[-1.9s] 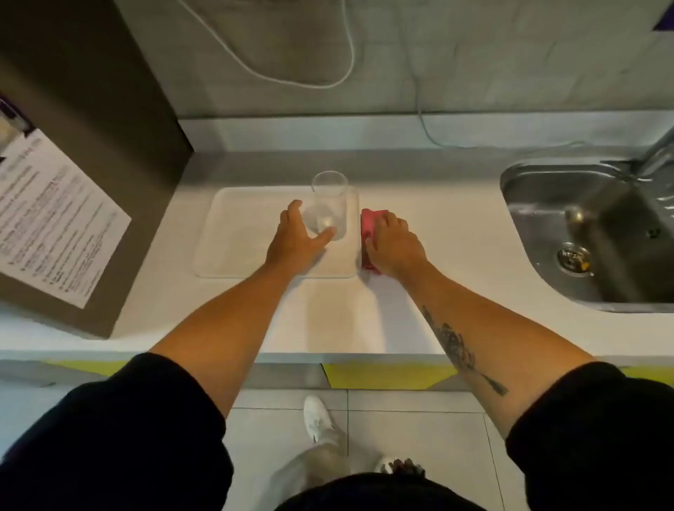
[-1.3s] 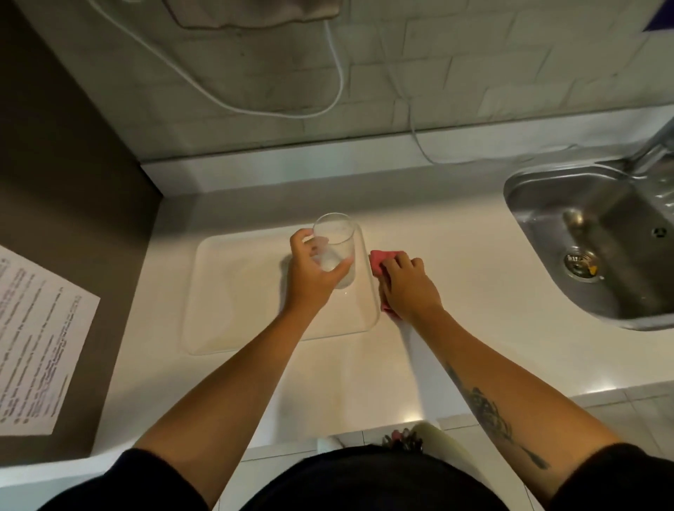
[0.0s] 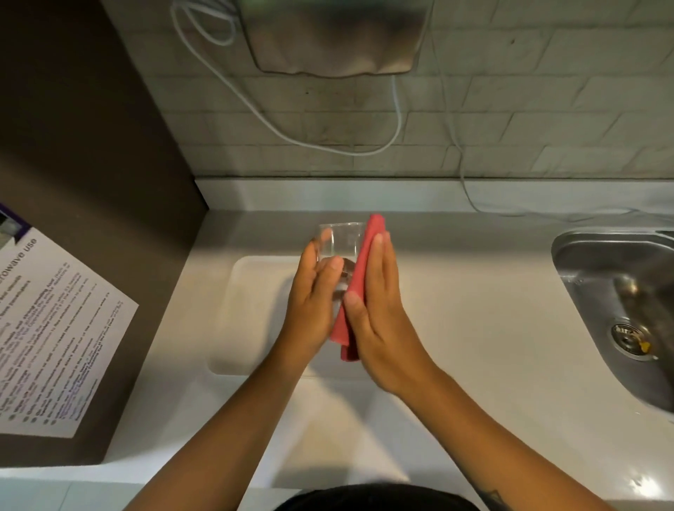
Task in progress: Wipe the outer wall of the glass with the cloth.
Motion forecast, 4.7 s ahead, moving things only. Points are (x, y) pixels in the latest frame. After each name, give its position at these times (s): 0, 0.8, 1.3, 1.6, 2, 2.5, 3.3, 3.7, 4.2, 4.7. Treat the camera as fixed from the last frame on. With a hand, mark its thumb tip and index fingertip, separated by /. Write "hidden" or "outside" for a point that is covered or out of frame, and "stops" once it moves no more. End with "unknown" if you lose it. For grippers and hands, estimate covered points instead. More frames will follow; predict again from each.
clear drinking glass: (341, 269) (339, 267) (341, 269) (343, 273) (344, 274) (364, 266) (334, 265) (337, 264) (349, 273) (337, 270)
pink cloth: (359, 287) (354, 298) (351, 299) (359, 287) (364, 288) (379, 285) (345, 293) (347, 295) (364, 284) (357, 274)
left hand: (338, 255)/(332, 230) (335, 249)/(331, 224) (334, 246)/(330, 220) (342, 250)/(340, 229) (341, 246)/(344, 227) (368, 250)/(344, 241) (333, 251)/(319, 247) (333, 250)/(321, 244) (344, 257)/(327, 242) (326, 250)/(318, 244)
right hand: (350, 282)/(380, 233) (353, 284)/(375, 233) (345, 292)/(369, 237) (360, 270)/(386, 217) (366, 270)/(388, 219) (394, 259)/(405, 223) (333, 293)/(353, 233) (343, 291)/(360, 234) (364, 269)/(388, 216) (364, 244)/(378, 198)

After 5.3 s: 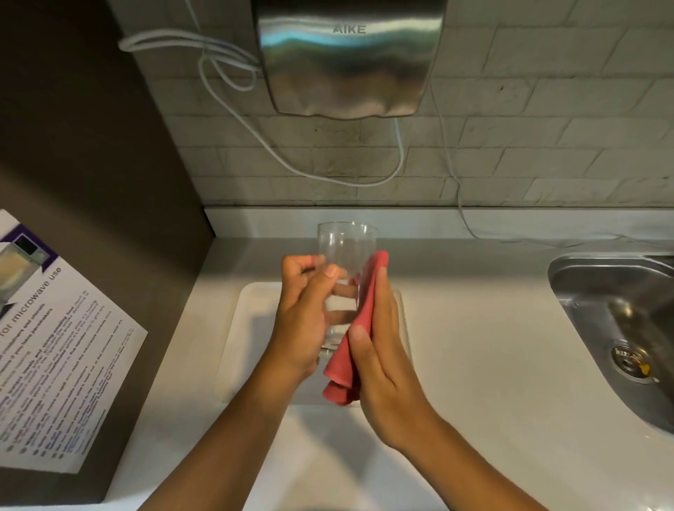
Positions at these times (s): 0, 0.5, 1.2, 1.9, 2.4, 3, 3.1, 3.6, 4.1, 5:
clear drinking glass: (345, 282) (347, 279) (354, 281) (335, 284) (336, 287) (341, 286) (331, 279) (336, 277) (346, 283) (339, 282)
pink cloth: (359, 325) (359, 320) (371, 320) (351, 323) (351, 320) (355, 293) (343, 316) (348, 316) (369, 298) (351, 317)
left hand: (330, 267)/(325, 261) (334, 263)/(329, 257) (369, 282)/(331, 248) (328, 279)/(324, 256) (332, 284)/(327, 258) (334, 277)/(337, 259) (324, 273)/(327, 251) (324, 271)/(325, 249) (358, 284)/(329, 261) (331, 272)/(325, 258)
right hand: (357, 318)/(381, 262) (356, 313)/(384, 260) (370, 311)/(394, 259) (358, 309)/(377, 255) (357, 304)/(373, 251) (364, 272)/(378, 224) (345, 306)/(368, 253) (349, 309)/(369, 257) (374, 278)/(387, 235) (359, 304)/(373, 254)

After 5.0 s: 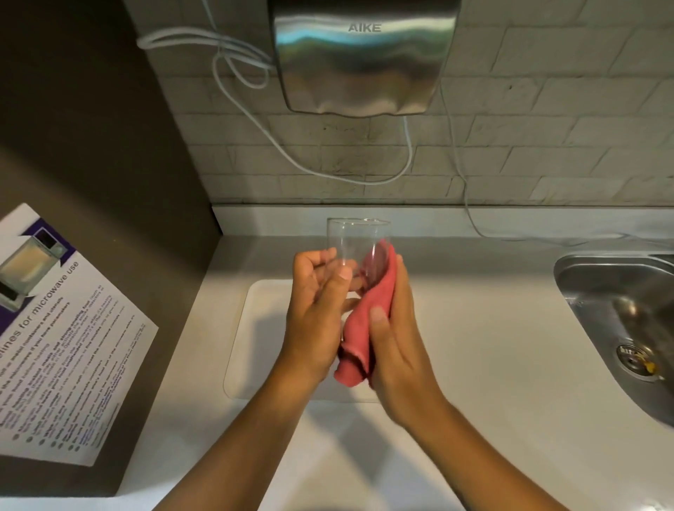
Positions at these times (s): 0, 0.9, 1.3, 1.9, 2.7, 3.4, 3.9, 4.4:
pink cloth: (366, 311) (366, 303) (362, 309) (377, 301) (368, 295) (360, 314) (361, 319) (385, 296)
left hand: (348, 266)/(340, 253) (346, 266)/(340, 253) (345, 265)/(340, 252) (366, 276)/(343, 253) (343, 259)/(347, 246) (332, 260)/(345, 249) (337, 263)/(345, 251) (374, 282)/(343, 251)
right hand: (375, 298)/(387, 249) (375, 283)/(387, 236) (370, 295)/(385, 245) (382, 281)/(394, 232) (379, 272)/(384, 226) (369, 298)/(378, 246) (365, 311)/(385, 256) (393, 274)/(401, 234)

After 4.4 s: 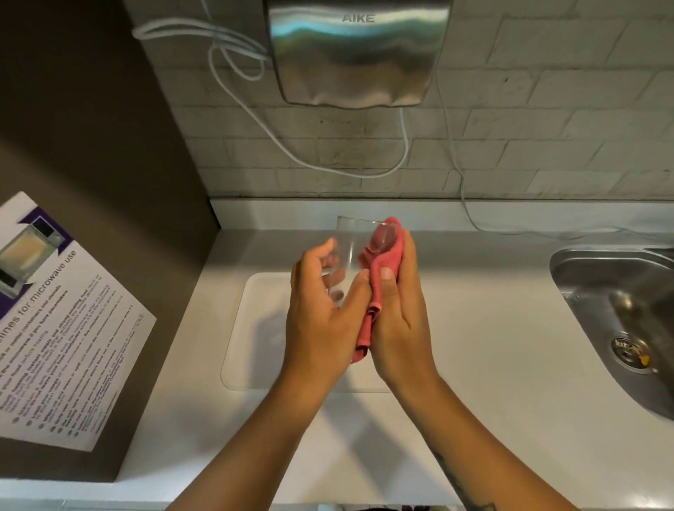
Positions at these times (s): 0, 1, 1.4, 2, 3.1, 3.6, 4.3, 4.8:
clear drinking glass: (358, 271) (354, 284) (354, 283) (346, 275) (346, 264) (352, 263) (347, 255) (333, 243)
pink cloth: (377, 284) (367, 278) (367, 285) (360, 287) (360, 297) (368, 283) (360, 282) (349, 280)
left hand: (366, 270)/(336, 240) (341, 263)/(348, 250) (342, 267)/(346, 250) (331, 253)/(343, 243) (339, 247)/(331, 237) (342, 247)/(341, 238) (332, 240)/(339, 232) (334, 227)/(324, 228)
right hand: (385, 262)/(394, 223) (378, 249)/(382, 209) (373, 269)/(386, 218) (371, 271)/(387, 217) (369, 282)/(375, 234) (376, 255)/(375, 216) (372, 259)/(376, 218) (349, 265)/(359, 220)

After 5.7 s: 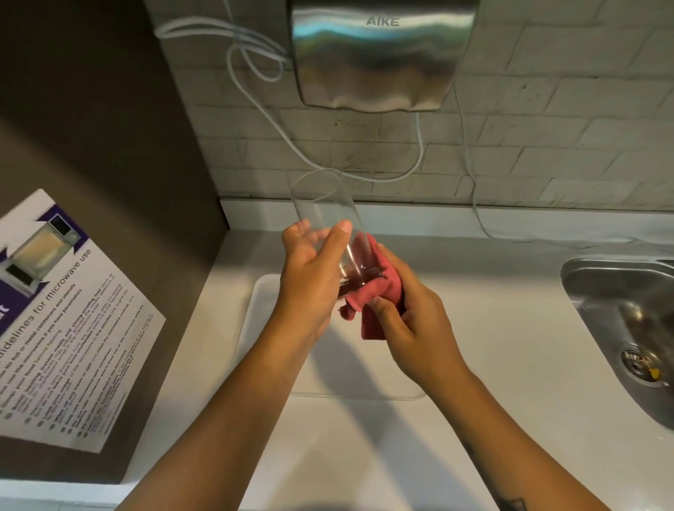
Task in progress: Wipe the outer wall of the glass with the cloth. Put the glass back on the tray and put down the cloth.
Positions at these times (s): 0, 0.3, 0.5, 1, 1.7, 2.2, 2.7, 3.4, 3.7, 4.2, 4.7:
clear drinking glass: (337, 232) (334, 235) (334, 236) (348, 242) (345, 235) (343, 263) (373, 297) (375, 306) stops
pink cloth: (377, 289) (373, 289) (370, 294) (383, 293) (391, 284) (377, 339) (459, 396) (466, 372) (479, 376) (476, 384) (456, 358)
left hand: (344, 221)/(314, 216) (339, 222)/(314, 222) (343, 225)/(314, 220) (349, 226)/(330, 231) (359, 238)/(332, 220) (357, 263)/(319, 227) (387, 318)/(365, 275) (442, 334)/(448, 343) (468, 346)/(473, 345) (461, 334)/(463, 339) (441, 327)/(429, 322)
right hand: (375, 298)/(376, 239) (366, 290)/(373, 236) (356, 302)/(370, 242) (368, 316)/(375, 253) (387, 284)/(396, 232) (384, 314)/(372, 293) (477, 367)/(445, 365) (455, 375)/(455, 324) (465, 402)/(492, 339) (477, 346)/(473, 342) (455, 345)/(470, 326)

